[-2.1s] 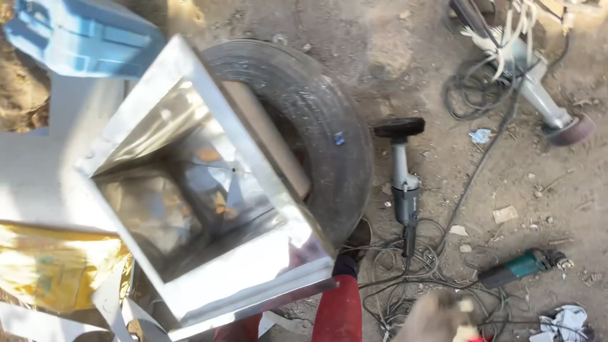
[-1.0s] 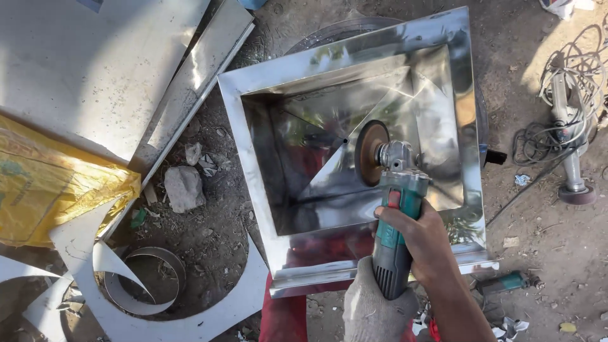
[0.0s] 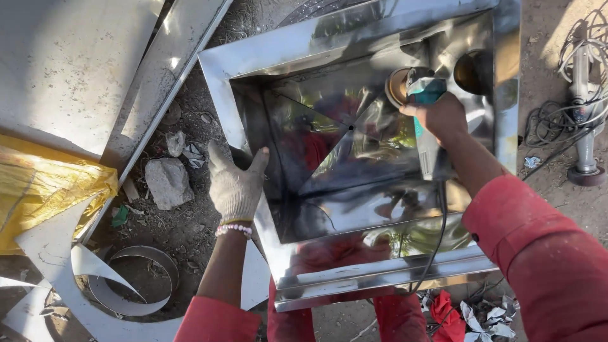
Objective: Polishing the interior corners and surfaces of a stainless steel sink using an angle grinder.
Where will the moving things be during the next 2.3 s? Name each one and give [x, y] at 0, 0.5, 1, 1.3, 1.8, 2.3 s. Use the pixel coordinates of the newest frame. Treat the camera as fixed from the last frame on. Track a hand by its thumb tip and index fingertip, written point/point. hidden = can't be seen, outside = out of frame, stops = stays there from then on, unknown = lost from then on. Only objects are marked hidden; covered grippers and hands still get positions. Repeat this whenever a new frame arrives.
teal angle grinder with brown polishing disc: [427, 114] [407, 99] [328, 115] [416, 95] [432, 92] [410, 101]
stainless steel sink: [366, 147] [369, 149] [378, 147] [383, 145] [375, 144] [366, 149]
left hand: [266, 148]/[212, 143] [258, 139]/[234, 146] stops
right hand: [411, 105]/[431, 104] [373, 93]/[396, 82] [311, 115]/[325, 98] [381, 93]/[416, 80] [403, 78]/[425, 74] [379, 85]/[403, 86]

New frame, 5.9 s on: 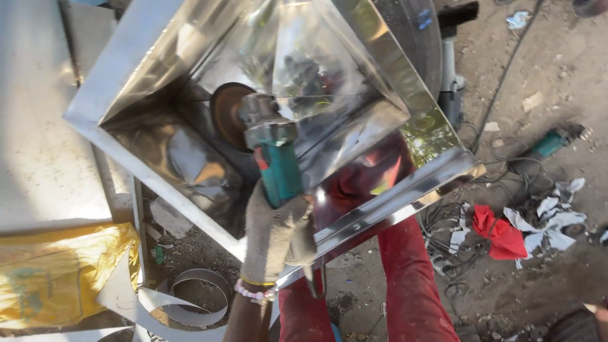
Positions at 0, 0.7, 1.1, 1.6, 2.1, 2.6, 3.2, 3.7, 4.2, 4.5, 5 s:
teal angle grinder with brown polishing disc: [277, 166] [315, 159] [325, 56] [293, 50] [253, 97] [223, 113] [258, 116] [230, 125] [258, 114] [299, 120] [267, 111]
stainless steel sink: [271, 123] [271, 123] [286, 116] [288, 117] [295, 108] [295, 109] [297, 102] stops
left hand: [312, 199]/[290, 180] [330, 217]/[317, 184] [183, 160]/[131, 162] [173, 160]/[129, 165] [151, 159]/[140, 165] [149, 158]/[139, 163] [151, 154]/[143, 161] [150, 155]/[139, 162] [150, 153]/[143, 161] [152, 153]/[146, 160] [150, 155]/[141, 164]
right hand: [555, 282]/[547, 265] [299, 165]/[308, 151] [294, 45]/[319, 39] [265, 48]/[288, 36] [229, 102]/[247, 85] [207, 123]/[222, 104] [248, 128]/[256, 104] [218, 142]/[228, 113] [246, 138]/[259, 105] [275, 139]/[292, 99] [261, 127]/[271, 104]

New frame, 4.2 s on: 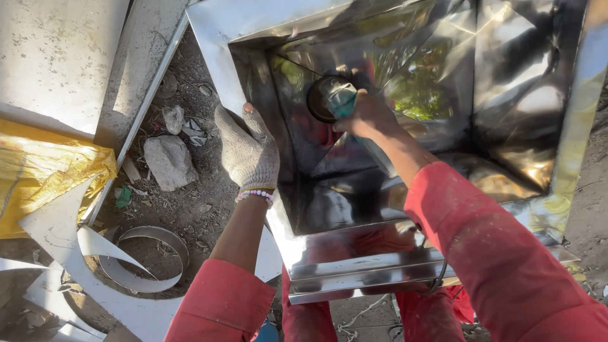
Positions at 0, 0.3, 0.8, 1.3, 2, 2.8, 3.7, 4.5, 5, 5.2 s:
teal angle grinder with brown polishing disc: [355, 116] [400, 145] [356, 115] [329, 97] [390, 79] [350, 99] [326, 88] [451, 68] [410, 98] [367, 134]
stainless steel sink: [397, 122] [392, 125] [396, 125] [396, 123] [396, 126] [394, 123] [392, 127] [392, 126] [386, 128] [381, 125]
right hand: [333, 134]/[357, 108] [371, 152]/[397, 120] [341, 128]/[362, 110] [315, 107]/[334, 86] [359, 88]/[389, 69] [328, 118]/[350, 92] [311, 106]/[331, 81] [417, 67]/[432, 55] [384, 85]/[398, 83] [346, 109]/[367, 108]

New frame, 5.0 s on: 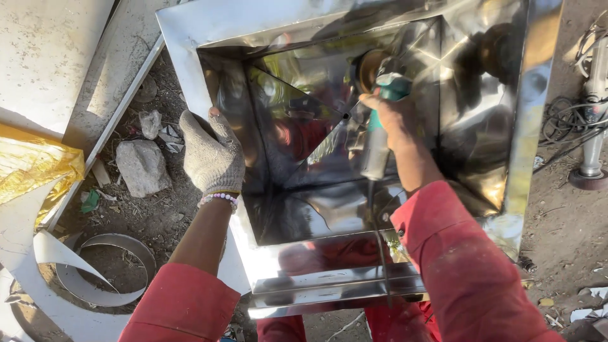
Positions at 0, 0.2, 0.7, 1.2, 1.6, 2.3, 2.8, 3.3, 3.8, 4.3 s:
teal angle grinder with brown polishing disc: [384, 112] [341, 145] [403, 95] [350, 124] [361, 126] [323, 161] [337, 149] [332, 133] [364, 101] [338, 121]
right hand: [359, 98]/[373, 98] [320, 119]/[343, 120] [373, 75]/[397, 86] [336, 93]/[354, 105] [341, 105]/[358, 107] [304, 131]/[325, 138] [327, 127]/[347, 137] [310, 113]/[335, 116] [345, 82]/[371, 85] [314, 114]/[343, 106]

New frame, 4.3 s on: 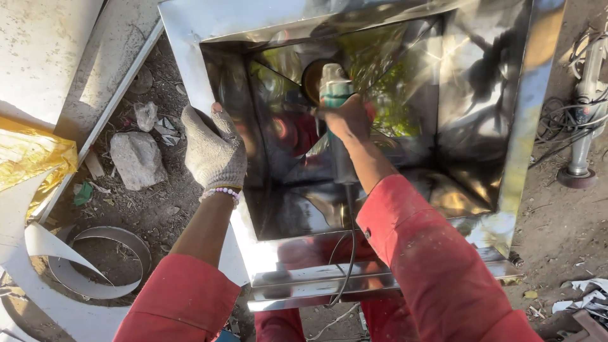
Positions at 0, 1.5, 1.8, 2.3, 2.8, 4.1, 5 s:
teal angle grinder with brown polishing disc: [338, 119] [381, 111] [400, 91] [413, 90] [335, 97] [325, 92] [325, 116]
left hand: [216, 104]/[192, 105] [220, 106]/[201, 111] [219, 106]/[209, 115] [220, 107]/[209, 115] [219, 108]/[203, 112] [217, 108]/[208, 122] [217, 107]/[197, 109]
right hand: [315, 112]/[344, 104] [358, 123]/[377, 108] [366, 92]/[395, 72] [377, 85]/[401, 72] [319, 105]/[341, 88] [317, 110]/[335, 84] [312, 130]/[330, 107]

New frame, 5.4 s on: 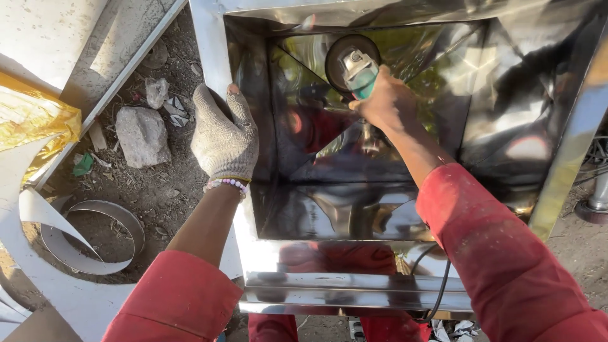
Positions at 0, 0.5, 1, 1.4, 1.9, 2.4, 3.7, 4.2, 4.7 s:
teal angle grinder with brown polishing disc: [371, 90] [382, 89] [393, 96] [397, 95] [374, 148] [374, 130] [327, 86] [339, 177] [333, 146]
stainless steel sink: [394, 133] [393, 135] [396, 134] [392, 136] [393, 131] [394, 130] [382, 127] [386, 129] [388, 132]
left hand: [231, 87]/[210, 88] [232, 88]/[219, 101] [232, 88]/[209, 88] [232, 86]/[206, 88] [232, 86]/[209, 86] [232, 87]/[211, 88] [234, 85]/[216, 87] [232, 84]/[213, 84] [230, 82]/[216, 87]
right hand: [353, 109]/[378, 86] [357, 106]/[382, 90] [369, 109]/[395, 93] [373, 106]/[402, 88] [356, 157]/[378, 133] [356, 135]/[383, 114] [302, 92]/[335, 82] [339, 177]/[324, 159] [316, 165]/[310, 133]

